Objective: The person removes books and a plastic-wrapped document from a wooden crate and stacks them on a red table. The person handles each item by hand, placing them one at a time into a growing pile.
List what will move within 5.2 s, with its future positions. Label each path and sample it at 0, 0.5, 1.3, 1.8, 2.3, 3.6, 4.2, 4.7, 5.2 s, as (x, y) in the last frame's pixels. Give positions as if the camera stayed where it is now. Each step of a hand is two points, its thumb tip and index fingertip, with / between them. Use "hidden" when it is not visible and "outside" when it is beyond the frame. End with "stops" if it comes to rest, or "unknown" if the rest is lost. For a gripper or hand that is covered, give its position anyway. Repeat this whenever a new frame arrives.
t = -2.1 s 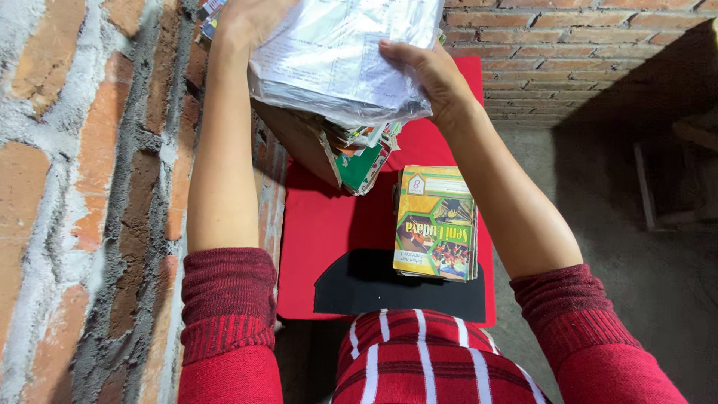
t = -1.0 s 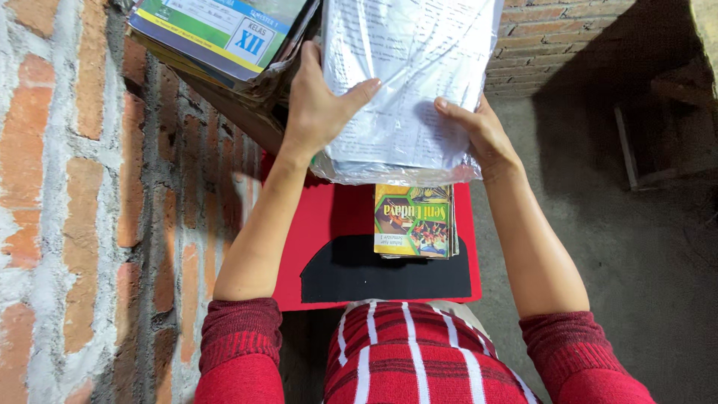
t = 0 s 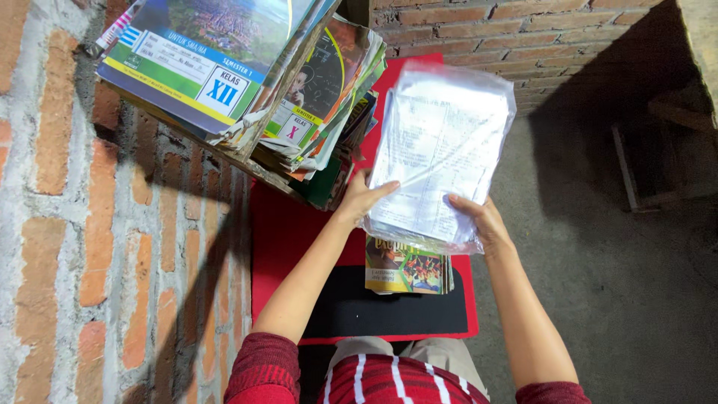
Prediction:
plastic-wrapped white documents: (441, 155) (422, 186) (424, 141) (426, 107) (418, 118) (413, 117) (404, 118) stops
book stack with Geografi cover: (213, 40) (213, 40) (213, 40) (213, 40) (213, 40) (213, 40) (213, 40) outside outside
left hand: (396, 185)/(381, 172) (392, 207)/(388, 208) (397, 180)/(380, 175) (399, 151)/(392, 142) (394, 162)/(385, 156) (402, 149)/(404, 140) outside outside outside
right hand: (451, 199)/(452, 181) (439, 209)/(439, 198) (447, 168)/(454, 153) (446, 137)/(452, 122) (438, 146)/(444, 130) (435, 151)/(451, 137) (392, 85)/(390, 73) (292, 59)/(288, 43) (264, 37)/(268, 32)

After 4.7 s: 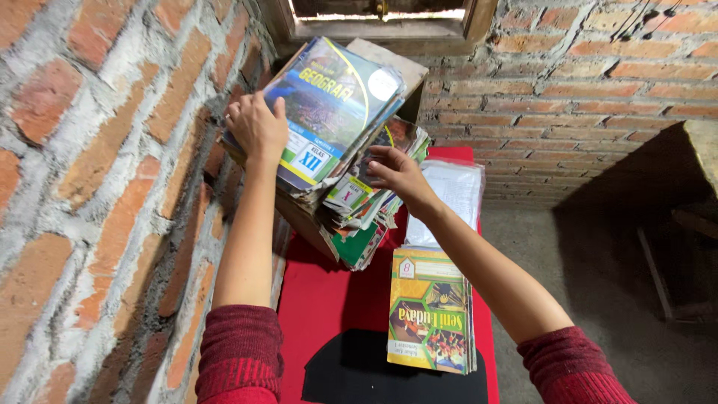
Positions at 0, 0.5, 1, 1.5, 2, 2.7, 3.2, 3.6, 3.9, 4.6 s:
book stack with Geografi cover: (320, 112) (317, 108) (322, 110) (325, 117) (327, 119) (325, 109) (324, 102) (342, 110) (376, 119) (472, 166)
left hand: (279, 97)/(260, 94) (276, 93)/(249, 96) (289, 99)/(255, 99) (292, 112)/(267, 115) (294, 114)/(283, 104) (288, 109)/(280, 101) (278, 116)/(273, 113) (294, 139)/(290, 141) (330, 149)/(328, 149) (443, 198)/(430, 175)
right hand: (372, 163)/(368, 150) (354, 146)/(353, 140) (349, 141)/(350, 140) (349, 139)/(351, 136) (357, 137)/(361, 127) (357, 138)/(360, 129) (361, 137)/(360, 126) (381, 148)/(380, 135) (424, 168)/(421, 139) (496, 218)/(503, 197)

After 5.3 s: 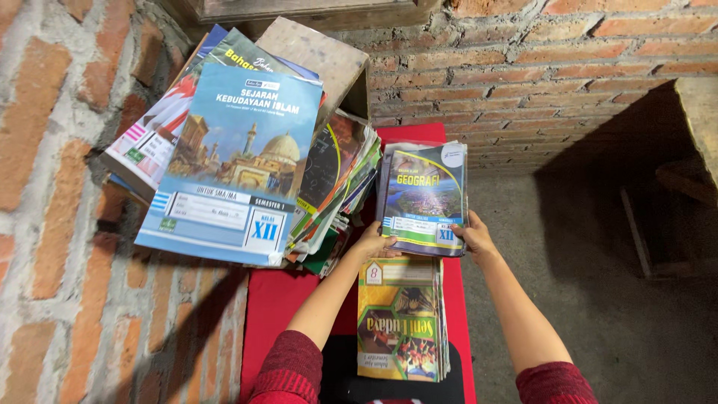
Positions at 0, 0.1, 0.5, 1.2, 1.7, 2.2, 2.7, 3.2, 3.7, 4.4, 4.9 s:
book stack with blue Sejarah Kebudayaan Islam cover: (236, 157) (236, 157) (236, 157) (236, 157) (236, 157) (236, 157) (229, 145) (228, 125) (236, 122) (244, 123) (244, 130)
left hand: (397, 237)/(389, 223) (394, 233)/(384, 220) (388, 227)/(382, 218) (394, 231)/(389, 217) (379, 223)/(382, 200) (234, 195)/(223, 175) (202, 183)/(186, 162) (180, 130)/(161, 132) (177, 112)/(142, 118) (199, 127)/(161, 139) (205, 142)/(162, 145)
right hand: (452, 227)/(455, 212) (445, 218)/(447, 204) (435, 214)/(439, 200) (440, 219)/(452, 211) (401, 197)/(402, 187) (318, 209)/(313, 201) (274, 216)/(272, 212) (247, 199)/(253, 195) (233, 202)/(259, 181) (243, 203)/(263, 181) (264, 195)/(273, 186)

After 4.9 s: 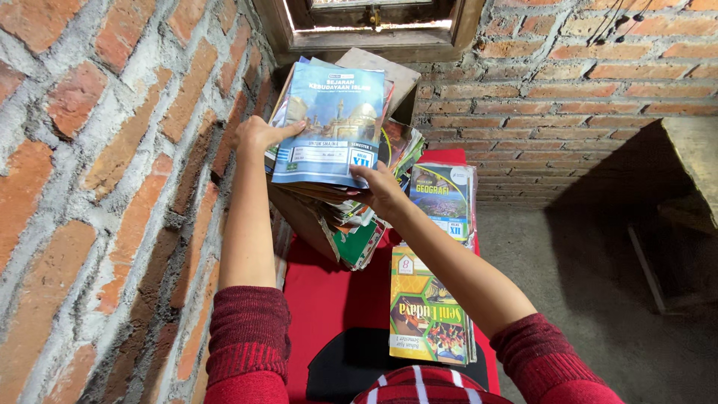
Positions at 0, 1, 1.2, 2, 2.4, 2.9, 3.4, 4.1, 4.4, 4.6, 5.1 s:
book stack with blue Sejarah Kebudayaan Islam cover: (332, 123) (341, 128) (343, 128) (393, 129) (473, 129) (503, 165) (469, 191) (451, 197) (451, 194) (451, 193) (448, 189)
left hand: (304, 130)/(263, 133) (312, 141)/(296, 136) (312, 144)/(296, 139) (361, 151)/(341, 149) (443, 150)/(416, 145) (476, 180)/(459, 166) (447, 204)/(429, 199) (432, 209)/(417, 207) (428, 204)/(416, 202) (423, 208)/(417, 197) (427, 220)/(412, 204)
right hand: (354, 168)/(357, 165) (362, 166)/(355, 174) (363, 169)/(357, 175) (416, 187)/(409, 185) (485, 191)/(478, 184) (508, 217)/(504, 211) (484, 219)/(483, 220) (464, 220)/(466, 219) (462, 217)/(465, 217) (463, 218)/(469, 215) (457, 227)/(479, 222)

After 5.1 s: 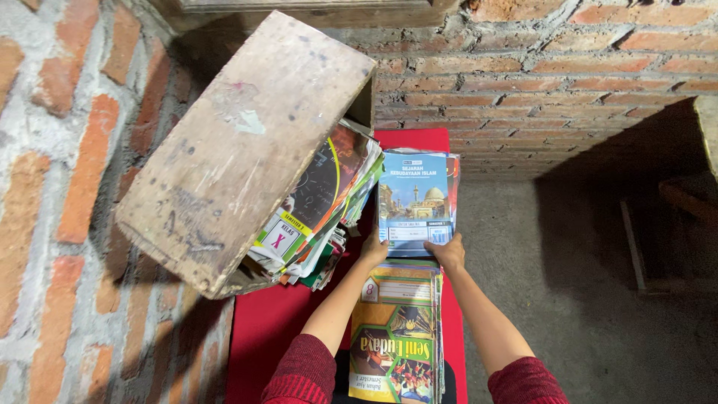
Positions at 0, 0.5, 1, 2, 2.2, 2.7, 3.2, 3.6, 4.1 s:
book stack with blue Sejarah Kebudayaan Islam cover: (416, 199) (412, 204) (408, 216) (399, 279) stops
left hand: (391, 235)/(375, 215) (402, 252)/(391, 236) (406, 275)/(402, 253) (275, 227)/(242, 176) (273, 225)/(248, 176) (261, 226)/(248, 198) (262, 265)/(267, 255) (266, 263)/(268, 255) (238, 240)/(248, 219)
right hand: (425, 245)/(452, 236) (431, 246)/(452, 235) (429, 250)/(437, 241) (381, 277)/(380, 269) (372, 282)/(368, 274) (339, 247)/(337, 235) (319, 243)/(323, 218) (314, 243)/(325, 210) (294, 228)/(320, 207)

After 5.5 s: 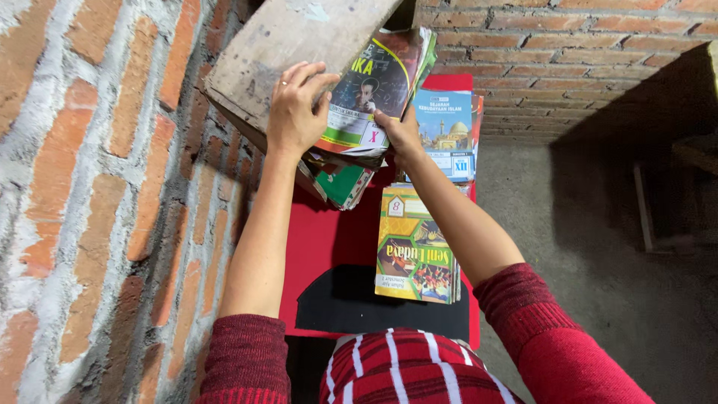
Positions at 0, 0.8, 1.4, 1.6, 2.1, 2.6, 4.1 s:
book stack with Fisika cover: (368, 92) (435, 153) (431, 198) (428, 205) (422, 224) (419, 231) (422, 233)
left hand: (325, 97)/(333, 80) (325, 98)/(334, 82) (360, 152)/(360, 146) (381, 202)/(370, 188) (395, 238)/(392, 236) (395, 247)/(380, 242) (402, 221)/(389, 201)
right hand: (378, 114)/(391, 101) (454, 184)/(458, 168) (449, 221)/(450, 207) (449, 229)/(451, 215) (440, 241)/(441, 227) (433, 246)/(441, 235) (390, 165)/(400, 154)

